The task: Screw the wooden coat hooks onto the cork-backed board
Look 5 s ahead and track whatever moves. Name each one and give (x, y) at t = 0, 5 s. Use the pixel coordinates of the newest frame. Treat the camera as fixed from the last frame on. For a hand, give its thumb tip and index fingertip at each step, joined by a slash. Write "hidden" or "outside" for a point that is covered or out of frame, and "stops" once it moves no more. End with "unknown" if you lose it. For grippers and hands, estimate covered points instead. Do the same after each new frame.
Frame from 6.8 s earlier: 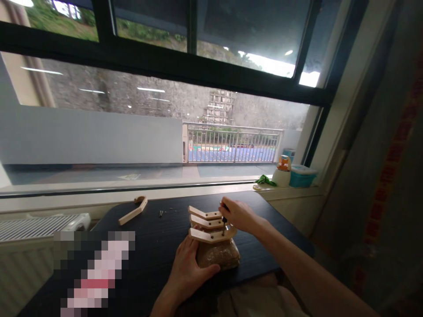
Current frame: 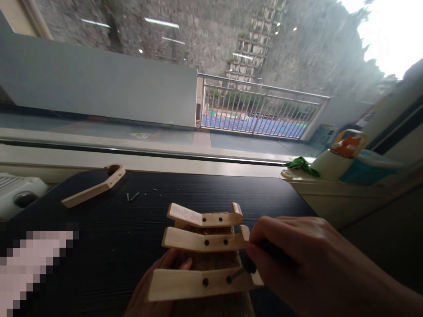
right hand: (253, 244)/(261, 259) (231, 267)/(240, 289)

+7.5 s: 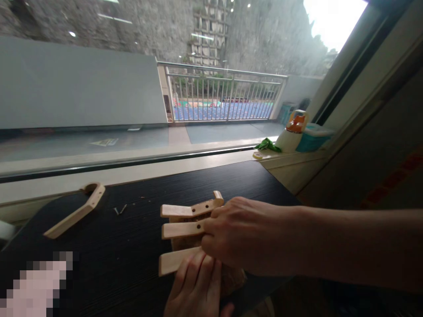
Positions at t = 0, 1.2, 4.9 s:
left hand: (231, 295)/(220, 260) (228, 292)/(222, 260) (224, 288)/(220, 258)
right hand: (216, 250)/(224, 254) (214, 220)/(220, 221) (226, 230)/(232, 232)

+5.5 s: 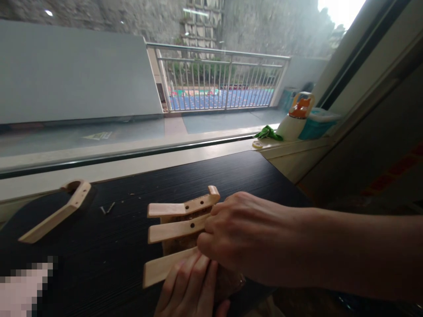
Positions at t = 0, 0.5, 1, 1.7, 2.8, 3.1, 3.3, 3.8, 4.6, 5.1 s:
small black-handled screwdriver: (218, 238) (219, 234) (214, 237) (211, 246) (202, 253) (200, 254) (193, 271) (190, 270) (195, 259) (225, 247)
right hand: (219, 251)/(227, 258) (223, 236)/(228, 236) (220, 241)/(220, 241) (211, 244)/(213, 243) (193, 262)/(200, 263) (202, 251)/(208, 246) (204, 272)/(202, 275) (189, 257)/(204, 258) (189, 253)/(211, 249) (223, 251)/(231, 249)

